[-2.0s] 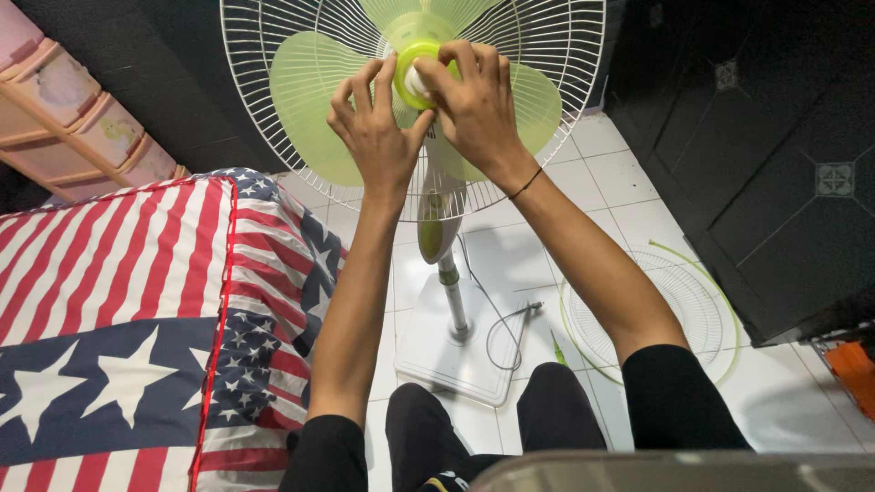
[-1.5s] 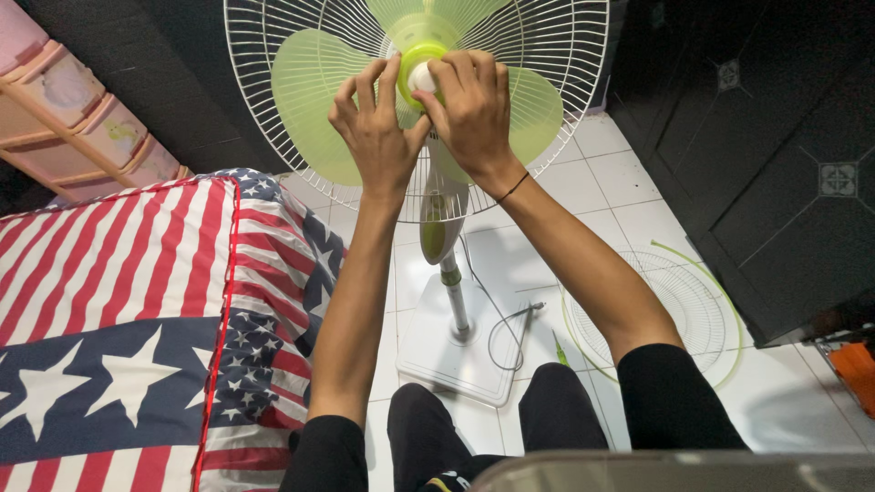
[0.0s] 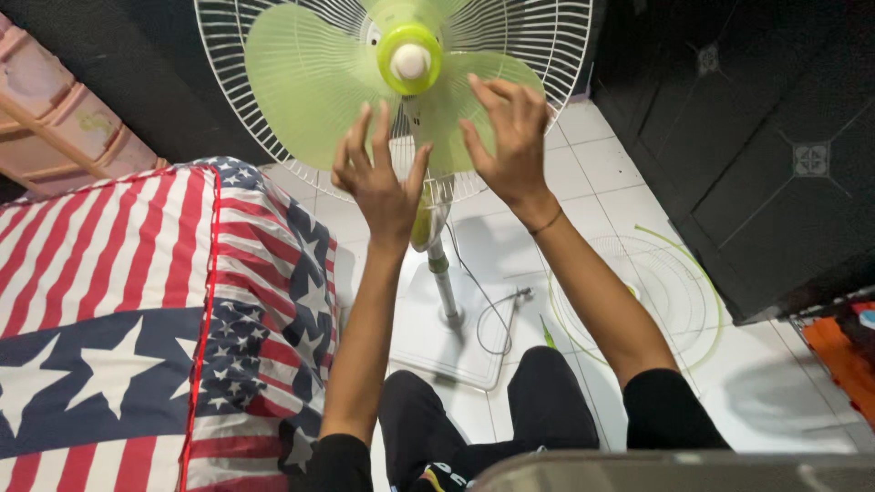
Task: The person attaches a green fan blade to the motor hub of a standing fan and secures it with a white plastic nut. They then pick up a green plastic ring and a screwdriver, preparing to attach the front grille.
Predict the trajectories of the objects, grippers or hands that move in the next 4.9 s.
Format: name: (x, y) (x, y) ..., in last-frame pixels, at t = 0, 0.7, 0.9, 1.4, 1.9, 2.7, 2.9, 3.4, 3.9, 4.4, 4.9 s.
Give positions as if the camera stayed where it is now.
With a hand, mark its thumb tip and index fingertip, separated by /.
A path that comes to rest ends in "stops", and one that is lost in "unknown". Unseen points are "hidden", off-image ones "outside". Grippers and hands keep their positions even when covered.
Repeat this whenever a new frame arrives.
white wire front grille: (633, 295) (633, 295) (633, 295) (633, 295) (633, 295) (633, 295) (633, 295) (633, 295) (633, 295) (617, 297) (615, 336)
green plastic ring: (636, 299) (636, 299) (636, 299) (636, 299) (636, 299) (636, 299) (636, 299) (636, 299) (628, 308) (615, 361) (615, 361)
left hand: (429, 151)/(385, 115) (472, 309)/(468, 311) (493, 306)/(480, 299) (529, 269)/(520, 270) (516, 354)/(506, 353) (520, 410)/(516, 405) (539, 413)/(534, 407) (542, 390)/(538, 387) (538, 390)/(534, 387) (548, 402)/(545, 396) (542, 406)/(538, 402)
right hand: (462, 128)/(474, 80) (609, 283)/(606, 298) (616, 285)/(620, 294) (601, 298)/(607, 302) (607, 358)/(623, 357) (628, 394)/(633, 387) (619, 395)/(627, 380) (605, 373)/(613, 349) (607, 372)/(607, 362) (606, 347)/(600, 336) (591, 391)/(583, 385)

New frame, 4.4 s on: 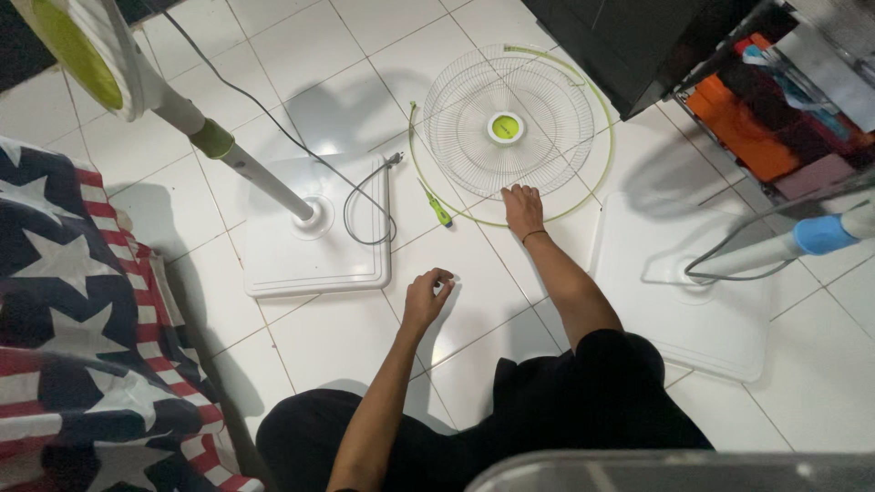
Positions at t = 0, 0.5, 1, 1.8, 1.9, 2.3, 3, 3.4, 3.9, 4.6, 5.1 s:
white wire front grille: (505, 127) (511, 174) (504, 216) (494, 270) (496, 270) (508, 241) (509, 212) stops
green plastic ring: (511, 137) (511, 137) (511, 137) (511, 137) (511, 137) (511, 137) (511, 137) (512, 201) (515, 215) (531, 222) (508, 200)
green-handled screwdriver: (437, 208) (437, 208) (437, 208) (437, 208) (437, 208) (429, 276) (419, 295) (412, 317) (419, 323) (418, 342) (418, 342)
left hand: (454, 282)/(450, 276) (449, 288)/(445, 285) (435, 309)/(432, 307) (432, 315)/(425, 320) (435, 319)/(428, 319) (437, 298)/(432, 294) (426, 317)/(424, 315) (423, 337)/(419, 337) (426, 334)/(414, 327) (467, 276)/(461, 271) (438, 272)/(429, 257)
right hand: (509, 197)/(500, 187) (503, 252)/(492, 250) (499, 298)/(487, 293) (484, 363)/(472, 353) (486, 356)/(472, 337) (499, 319)/(486, 310) (511, 286)/(495, 282) (495, 306)/(497, 306) (518, 324)/(515, 319) (521, 325)/(522, 313) (591, 291)/(600, 280)

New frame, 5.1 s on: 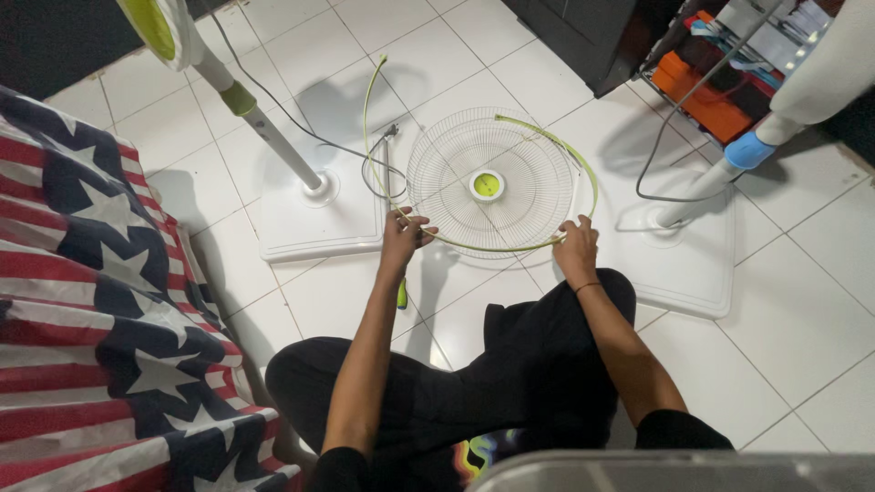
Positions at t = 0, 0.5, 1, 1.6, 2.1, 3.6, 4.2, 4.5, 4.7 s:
green plastic ring: (483, 171) (473, 165) (435, 172) (423, 228) (428, 248) (433, 258) (433, 257) (416, 246) (414, 241)
left hand: (418, 218)/(410, 209) (400, 225)/(390, 214) (357, 264)/(348, 246) (360, 266)/(342, 257) (355, 240)/(344, 235) (369, 235)/(366, 211) (369, 238)/(369, 223) (346, 229)/(347, 219) (343, 226)/(344, 215)
right hand: (553, 238)/(561, 228) (590, 196)/(608, 186) (547, 147)/(548, 157) (450, 158)/(447, 158) (461, 201)/(460, 209) (489, 225)/(487, 230) (508, 179)/(510, 182) (494, 174)/(494, 175) (487, 175)/(488, 176)

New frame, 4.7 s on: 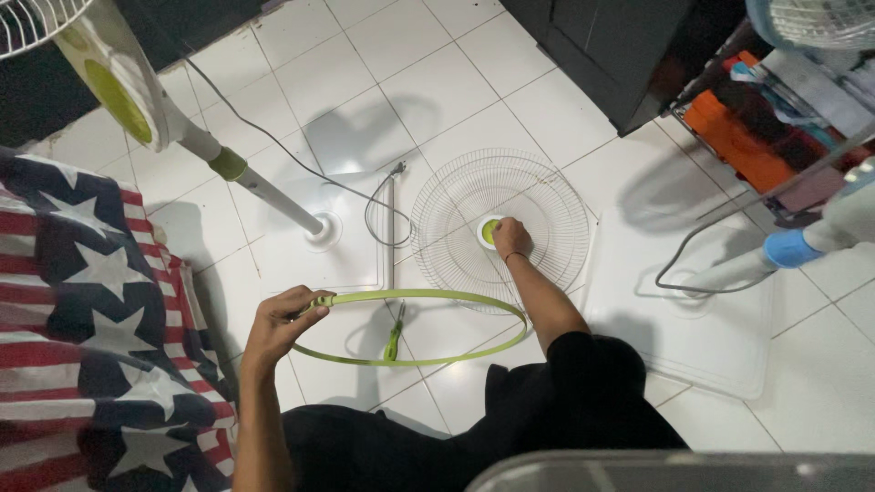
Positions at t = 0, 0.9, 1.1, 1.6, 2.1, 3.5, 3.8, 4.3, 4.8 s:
green plastic ring: (407, 328) (407, 343) (407, 363) (410, 419) (427, 421) (417, 413) stops
left hand: (330, 311)/(332, 295) (335, 325)/(338, 308) (339, 341)/(343, 321) (374, 389)/(379, 365) (385, 393)/(391, 370) (390, 396)/(392, 373) (383, 398)/(382, 372) (379, 391)/(374, 380) (377, 385)/(371, 377)
right hand: (496, 224)/(497, 224) (485, 232)/(489, 231) (480, 245)/(486, 240) (405, 383)/(401, 377) (397, 394)/(393, 386) (395, 385)/(402, 375) (396, 387)/(403, 377) (400, 376)/(401, 371) (398, 383)/(394, 364)

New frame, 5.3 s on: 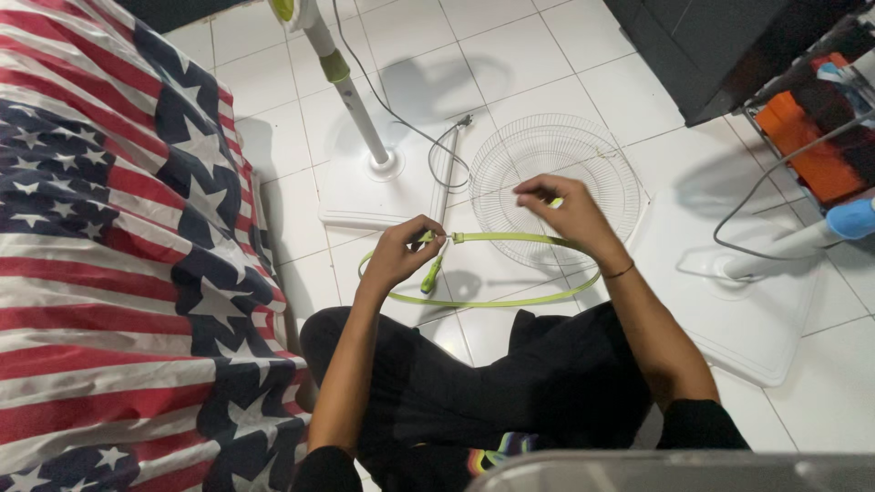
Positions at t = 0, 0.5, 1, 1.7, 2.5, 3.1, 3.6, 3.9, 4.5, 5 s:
green plastic ring: (481, 269) (473, 252) (480, 252) (468, 242) (473, 263) (476, 286) (475, 297) stops
small metal screw: (448, 236) (439, 215) (450, 217) (452, 195) (457, 204) (470, 222) (473, 229) (474, 234) (466, 241) (465, 242)
left hand: (445, 240)/(440, 237) (434, 218)/(429, 215) (443, 219)/(441, 214) (445, 198)/(442, 197) (452, 206)/(450, 204) (464, 228)/(460, 223) (468, 250)/(459, 218) (455, 251)/(459, 224) (457, 250)/(454, 226) (460, 252)/(456, 230)
right hand: (521, 202)/(517, 194) (562, 178)/(559, 175) (555, 194)/(555, 191) (541, 202)/(546, 200) (509, 171)/(509, 173) (480, 212)/(478, 213) (480, 224)/(479, 222) (482, 229)/(482, 226) (474, 238)/(473, 237) (472, 239)/(471, 238)

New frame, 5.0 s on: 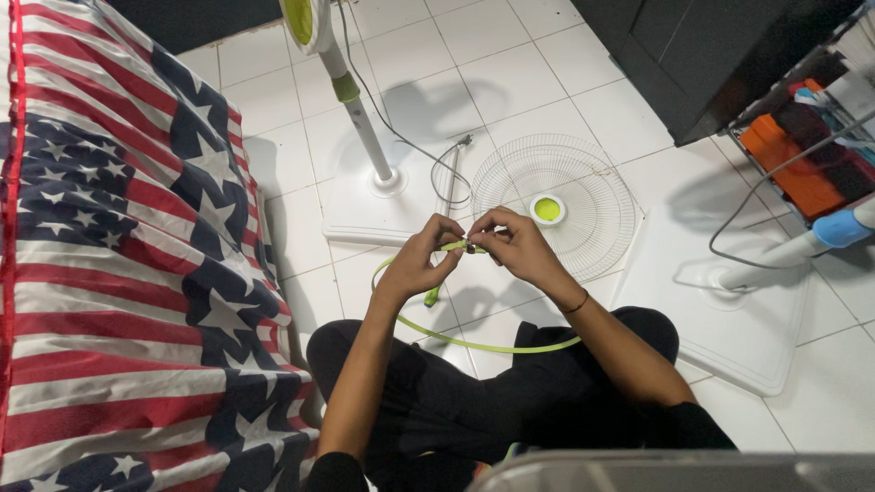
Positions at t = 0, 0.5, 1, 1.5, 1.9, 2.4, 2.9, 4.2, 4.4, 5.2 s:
green plastic ring: (479, 297) (478, 296) (485, 259) (489, 271) (494, 270) (489, 268) (489, 269) (483, 265) (491, 272) (489, 276)
green-handled screwdriver: (432, 295) (432, 295) (432, 295) (432, 295) (432, 295) (432, 295) (432, 295) (445, 303) (455, 322) (532, 236)
left hand: (462, 252)/(458, 231) (471, 250)/(464, 236) (482, 254)/(463, 236) (477, 240)/(476, 233) (479, 238)/(477, 230) (468, 223)/(468, 213) (457, 216)/(458, 212) (446, 208)/(445, 204) (444, 208)/(443, 204) (451, 213)/(451, 208)
right hand: (474, 239)/(473, 239) (481, 222)/(480, 224) (495, 215)/(492, 214) (510, 212)/(506, 213) (496, 226)/(495, 222) (476, 219)/(477, 218) (500, 227)/(504, 216) (446, 321)/(438, 311) (455, 336)/(464, 335) (507, 255)/(524, 234)

